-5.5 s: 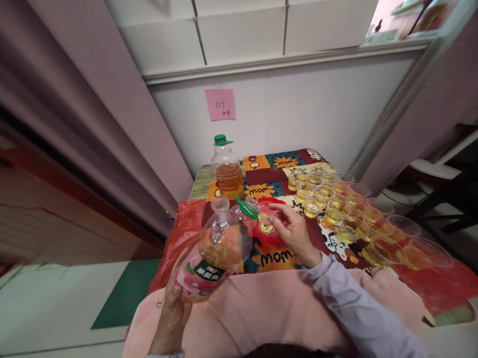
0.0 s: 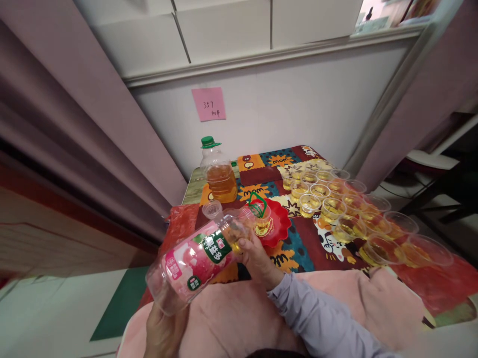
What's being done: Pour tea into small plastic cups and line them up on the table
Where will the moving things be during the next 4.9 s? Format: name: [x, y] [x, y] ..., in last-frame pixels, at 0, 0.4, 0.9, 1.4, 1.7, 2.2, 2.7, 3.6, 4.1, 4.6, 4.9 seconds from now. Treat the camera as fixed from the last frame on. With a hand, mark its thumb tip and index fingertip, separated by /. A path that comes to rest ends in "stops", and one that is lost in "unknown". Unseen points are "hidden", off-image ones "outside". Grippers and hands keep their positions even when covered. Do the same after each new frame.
small clear plastic cup: [263, 221] [263, 221] [260, 220] [259, 219] [261, 216] [320, 221] [323, 221] stops
left hand: [165, 275]/[171, 259] [167, 285]/[175, 261] [166, 289]/[170, 265] [169, 289]/[171, 263] [164, 290]/[172, 264] [171, 285]/[170, 260] [172, 287]/[171, 259] [169, 287]/[171, 262] [165, 289]/[172, 270] stops
right hand: [236, 239]/[235, 221] [224, 257]/[235, 217] [263, 223]/[263, 207] [257, 219]/[259, 203] [262, 216]/[262, 198] [314, 224]/[308, 210] [319, 227]/[315, 214] [315, 224]/[312, 212] [239, 216]/[233, 210] [222, 215]/[223, 220] [220, 215]/[223, 216]

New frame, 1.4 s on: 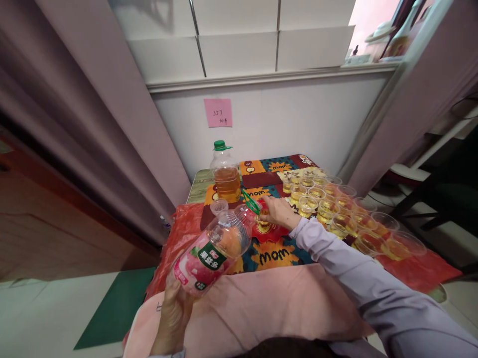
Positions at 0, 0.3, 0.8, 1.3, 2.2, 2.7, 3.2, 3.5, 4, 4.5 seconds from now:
small clear plastic cup: [263, 216] [265, 212] [317, 218] [319, 219] stops
small clear plastic cup: hidden hidden hidden hidden hidden hidden [222, 209] [221, 209] [247, 194] [264, 219]
right hand: [261, 216]/[262, 203] [265, 213]/[265, 197] [312, 221]/[306, 209] [316, 224]/[313, 213] [312, 222]/[309, 211] [244, 213]/[238, 208] [227, 213]/[228, 217] [226, 212]/[228, 213] [250, 197]/[254, 199] [268, 220]/[267, 215]

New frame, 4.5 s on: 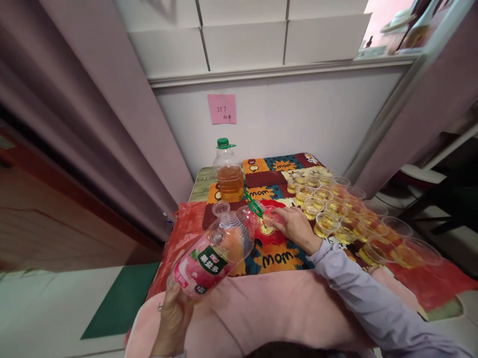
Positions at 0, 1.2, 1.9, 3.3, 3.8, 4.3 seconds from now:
large plastic bottle with pink label: [214, 255] [212, 254] [216, 248] [220, 238] stops
left hand: [181, 275]/[181, 256] [181, 274]/[177, 256] [186, 264]/[189, 249] unknown
right hand: [271, 221]/[271, 216] [253, 251]/[252, 225] [245, 239]/[242, 225] [255, 232]/[240, 229] stops

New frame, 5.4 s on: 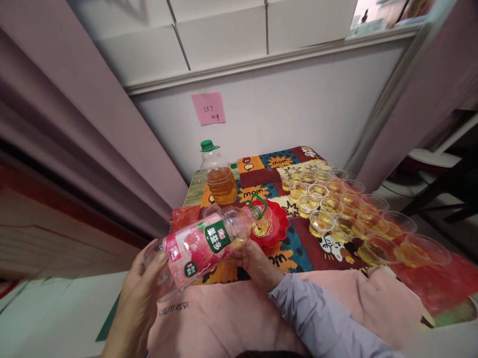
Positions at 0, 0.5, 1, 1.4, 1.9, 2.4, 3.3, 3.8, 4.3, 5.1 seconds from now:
large plastic bottle with pink label: [207, 245] [206, 245] [206, 246] [205, 254] [196, 263] stops
small clear plastic cup: [261, 222] [261, 222] [261, 222] [261, 222] [261, 222] [261, 219] [328, 236] [337, 239] [339, 241] [336, 244]
right hand: [243, 238]/[229, 236] [242, 239]/[228, 236] [243, 238]/[228, 237] [233, 251]/[231, 231] [241, 262]/[243, 229] [259, 223]/[261, 204] [320, 236]/[319, 213] [332, 243]/[342, 228] [336, 248]/[347, 228] [334, 245]/[342, 226]

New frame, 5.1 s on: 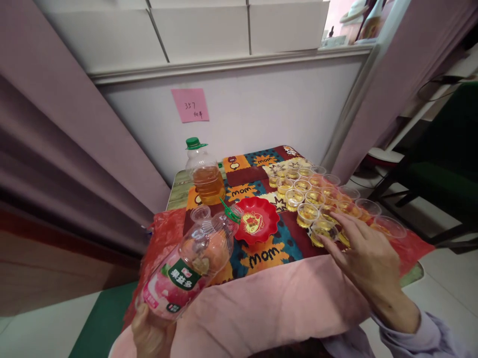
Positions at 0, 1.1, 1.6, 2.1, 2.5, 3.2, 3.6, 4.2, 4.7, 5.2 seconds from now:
large plastic bottle with pink label: [187, 268] [191, 275] [192, 274] [191, 274] [190, 272] [190, 271] [189, 271] [190, 263] [190, 258] [191, 252]
small clear plastic cup: hidden hidden hidden [219, 213] [249, 214] [253, 220] stops
left hand: [149, 290]/[155, 285] [142, 302]/[153, 282] [144, 297]/[155, 284] stops

